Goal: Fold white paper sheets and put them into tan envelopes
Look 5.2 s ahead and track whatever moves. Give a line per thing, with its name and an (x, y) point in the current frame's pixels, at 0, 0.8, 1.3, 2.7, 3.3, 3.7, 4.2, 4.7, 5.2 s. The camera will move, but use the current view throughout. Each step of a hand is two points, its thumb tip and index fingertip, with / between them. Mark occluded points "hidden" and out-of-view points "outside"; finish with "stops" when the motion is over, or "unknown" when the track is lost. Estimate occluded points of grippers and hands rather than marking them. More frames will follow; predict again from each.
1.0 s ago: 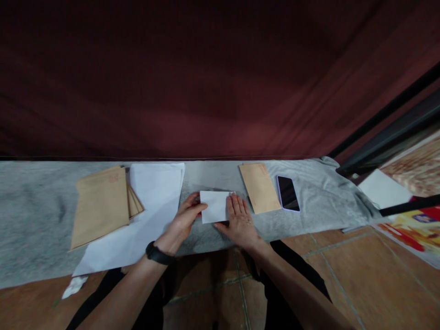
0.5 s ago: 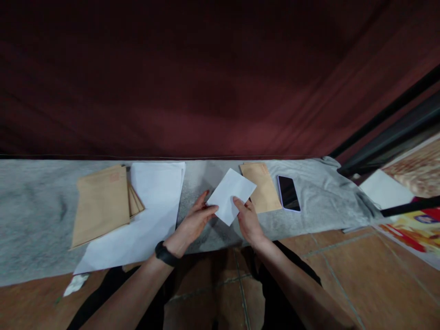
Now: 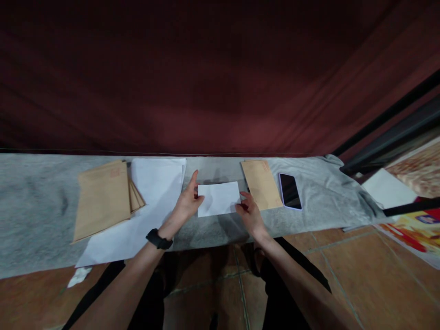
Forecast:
left hand: (204, 199)/(196, 174) (218, 216)/(222, 198) (218, 221)/(219, 203) (223, 213)/(225, 196) (218, 207)/(212, 191) (217, 212)/(208, 192) (211, 211)/(207, 195) (214, 213)/(219, 195) (213, 212)/(206, 195)
right hand: (237, 205)/(239, 193) (220, 214)/(220, 198) (222, 217)/(225, 198) (221, 205)/(221, 192) (222, 206)/(228, 190) (230, 204)/(235, 190) (235, 203)/(235, 194) (214, 213)/(216, 196) (225, 216)/(231, 198)

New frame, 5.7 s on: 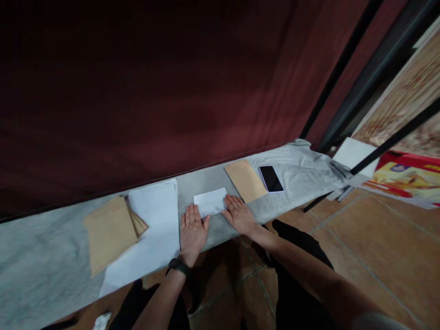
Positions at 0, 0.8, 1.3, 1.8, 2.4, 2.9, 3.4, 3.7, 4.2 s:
left hand: (208, 218)/(195, 206) (207, 212)/(206, 199) (215, 209)/(205, 197) (207, 210)/(199, 199) (210, 216)/(206, 202) (204, 217)/(195, 207) (199, 216)/(199, 201) (204, 219)/(204, 206) (200, 215)/(206, 209)
right hand: (224, 212)/(225, 199) (213, 208)/(211, 199) (220, 207)/(223, 194) (220, 209)/(223, 195) (214, 214)/(216, 199) (221, 212)/(224, 197) (208, 217)/(204, 205) (211, 217)/(207, 204) (215, 215)/(208, 205)

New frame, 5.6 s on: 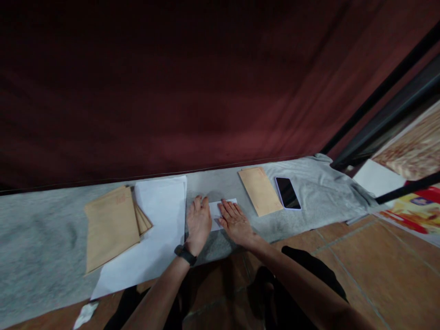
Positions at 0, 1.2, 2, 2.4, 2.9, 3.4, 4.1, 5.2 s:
tan envelope: (112, 227) (112, 227) (112, 227) (112, 227) (112, 227) hidden hidden (220, 181)
left hand: (209, 208)/(210, 199) (216, 220)/(205, 206) (218, 226)/(221, 208) (215, 223)/(211, 207) (201, 219)/(195, 205) unknown
right hand: (221, 220)/(219, 206) (230, 217)/(234, 202) (218, 224)/(218, 208) (224, 221)/(227, 205) (226, 220)/(231, 203) (227, 221)/(230, 203) (218, 215)/(218, 202) (238, 196)/(233, 192)

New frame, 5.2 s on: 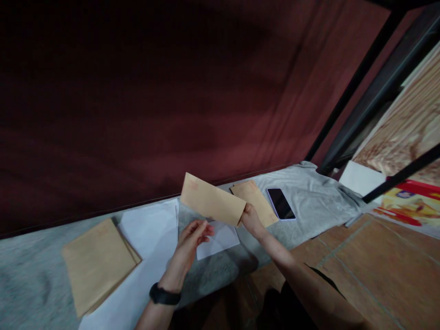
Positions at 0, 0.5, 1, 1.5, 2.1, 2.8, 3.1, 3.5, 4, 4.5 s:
folded white paper sheet: (217, 239) (217, 239) (217, 239) (217, 239) (217, 239) (217, 239) (217, 239) (215, 238) (223, 225) (225, 213)
tan envelope: (212, 201) (205, 227) (205, 228) (202, 226) (214, 237) (213, 240) (190, 233) (176, 238) (178, 238) (179, 236)
left hand: (209, 222)/(207, 224) (215, 241)/(212, 213) (210, 240)/(213, 214) (208, 237)/(202, 208) (218, 252)/(222, 222) (211, 251)/(224, 227) (194, 242)/(201, 216) (180, 250)/(181, 218) (182, 253)/(182, 218) (185, 248)/(184, 215)
right hand: (232, 213)/(227, 210) (228, 227)/(223, 227) (228, 223)/(224, 222) (243, 202)/(239, 202) (230, 236)/(227, 234) (237, 227)/(233, 223) (235, 221)/(227, 217) (227, 235)/(234, 222) (236, 220)/(237, 219) (241, 209)/(241, 212)

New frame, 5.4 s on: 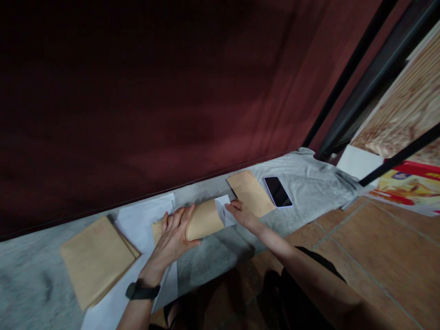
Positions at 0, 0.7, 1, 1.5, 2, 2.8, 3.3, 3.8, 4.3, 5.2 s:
tan envelope: (189, 225) (196, 223) (197, 222) (198, 223) (199, 222) (201, 207) (208, 218) (211, 224) stops
left hand: (196, 237)/(193, 206) (203, 238)/(199, 206) (204, 237)/(200, 206) (204, 238)/(202, 207) (206, 238)/(203, 207) (206, 218)/(202, 216) (205, 226)/(202, 218) (201, 231)/(196, 219) (220, 230)/(216, 214) (210, 233)/(209, 216)
right hand: (226, 205)/(227, 214) (222, 213)/(222, 214) (224, 211)/(226, 205) (219, 214)/(221, 212) (220, 212)/(220, 211) (222, 205)/(218, 205) (226, 221)/(224, 218) (227, 224)/(227, 226) (214, 217)/(211, 208) (213, 221)/(209, 209)

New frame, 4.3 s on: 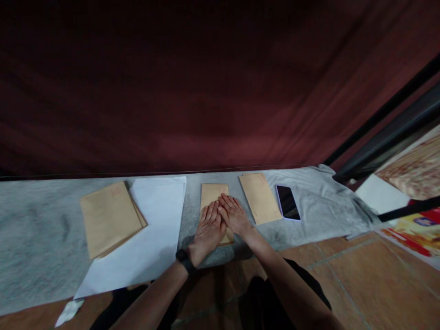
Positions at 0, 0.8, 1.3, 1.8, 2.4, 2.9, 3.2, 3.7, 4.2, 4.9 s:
left hand: (223, 223)/(222, 207) (214, 223)/(216, 207) (216, 210)/(217, 197) (219, 225)/(221, 211) (222, 246)/(226, 229) (219, 244)/(224, 228) (216, 241)/(224, 228) (209, 243)/(220, 226) (198, 243)/(204, 224) (214, 236)/(203, 209)
right hand: (220, 210)/(218, 200) (218, 213)/(217, 200) (218, 236)/(217, 219) unknown

